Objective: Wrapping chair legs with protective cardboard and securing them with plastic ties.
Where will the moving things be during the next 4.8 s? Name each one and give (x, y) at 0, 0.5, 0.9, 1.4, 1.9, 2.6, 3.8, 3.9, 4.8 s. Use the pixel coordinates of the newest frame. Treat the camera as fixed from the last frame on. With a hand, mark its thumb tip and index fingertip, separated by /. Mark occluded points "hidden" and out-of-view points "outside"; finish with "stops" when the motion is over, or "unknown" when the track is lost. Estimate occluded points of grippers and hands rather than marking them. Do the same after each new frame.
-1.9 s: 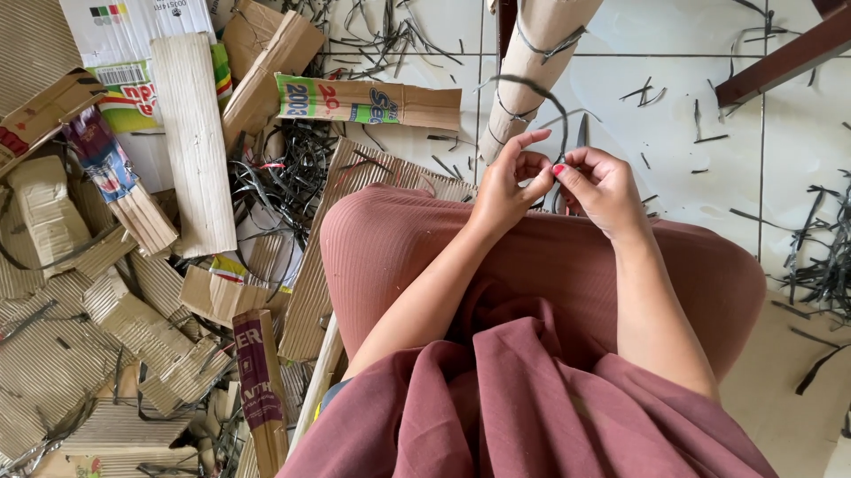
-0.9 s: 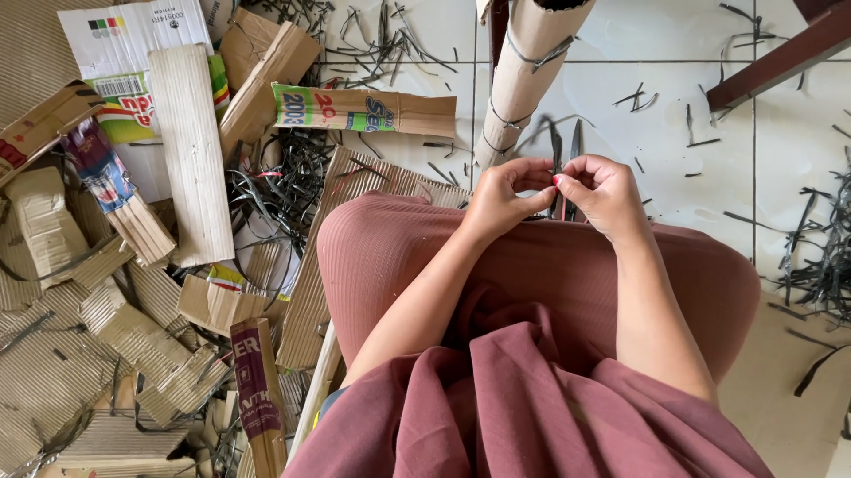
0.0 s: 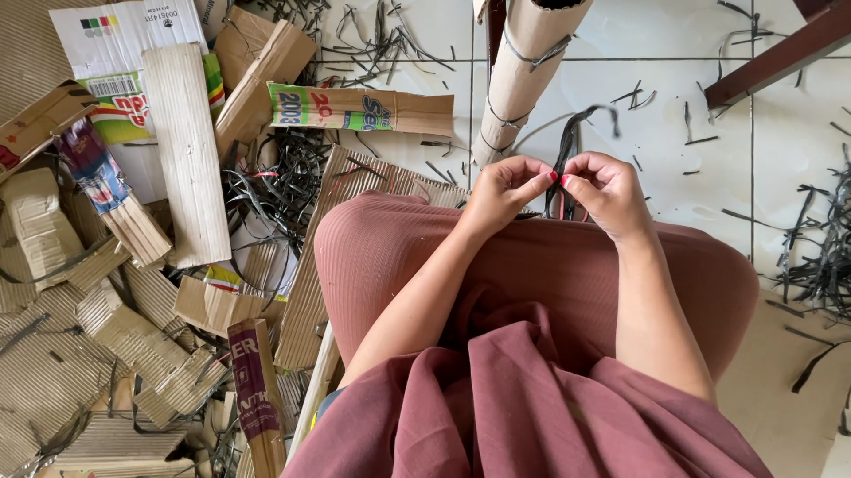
black plastic tie strip: (561, 159) (562, 161) (562, 165) (562, 166) (560, 155) (592, 156) (574, 161) (575, 163) (581, 168)
left hand: (550, 179)/(550, 175) (552, 179)/(550, 179) (554, 173)/(553, 172) (552, 176)/(551, 176) (521, 149)/(532, 145) (548, 187)/(537, 183) (565, 154)/(567, 153) (567, 154)/(569, 153) (581, 192)/(576, 155)
right hand: (567, 182)/(565, 179) (562, 176)/(567, 174) (563, 174)/(566, 178) (559, 179)/(561, 182) (599, 158)/(595, 159) (659, 129)/(654, 128) (579, 159)/(579, 167) (581, 158)/(579, 168) (596, 143)/(591, 154)

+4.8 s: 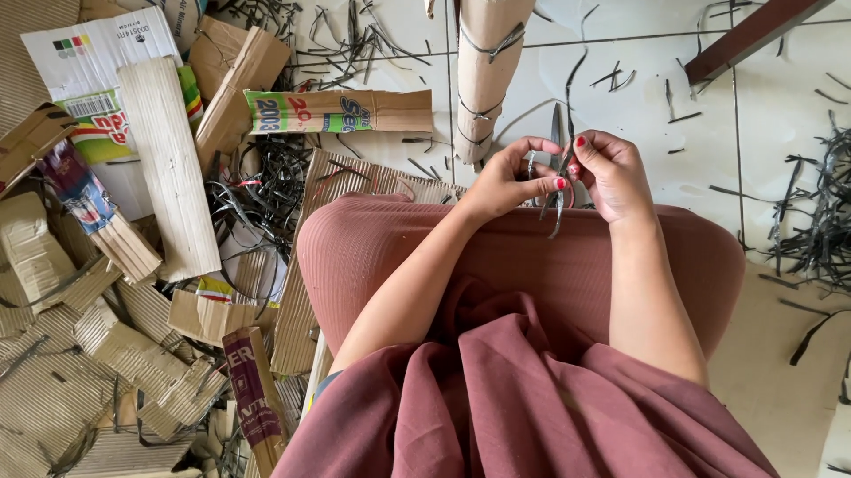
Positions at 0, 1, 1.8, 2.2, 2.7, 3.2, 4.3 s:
black plastic tie strip: (564, 162) (504, 150) (529, 168) (550, 166) (516, 135) (434, 108) (675, 95)
dark wooden chair partly wrapped in cardboard: (492, 46) (492, 46) (492, 46) (492, 46) outside outside outside
left hand: (564, 186)/(557, 149) (521, 144)/(526, 161) (496, 136)/(531, 156) (571, 172)/(567, 146) (505, 119)/(464, 66) (427, 90)/(383, 38) (349, 60)/(293, 39)
right hand: (577, 136)/(573, 148) (676, 106)/(652, 119) (504, 168)/(522, 145) (540, 154)/(531, 156) (483, 132)/(507, 139) (423, 108)/(437, 135) (636, 94)/(653, 96)

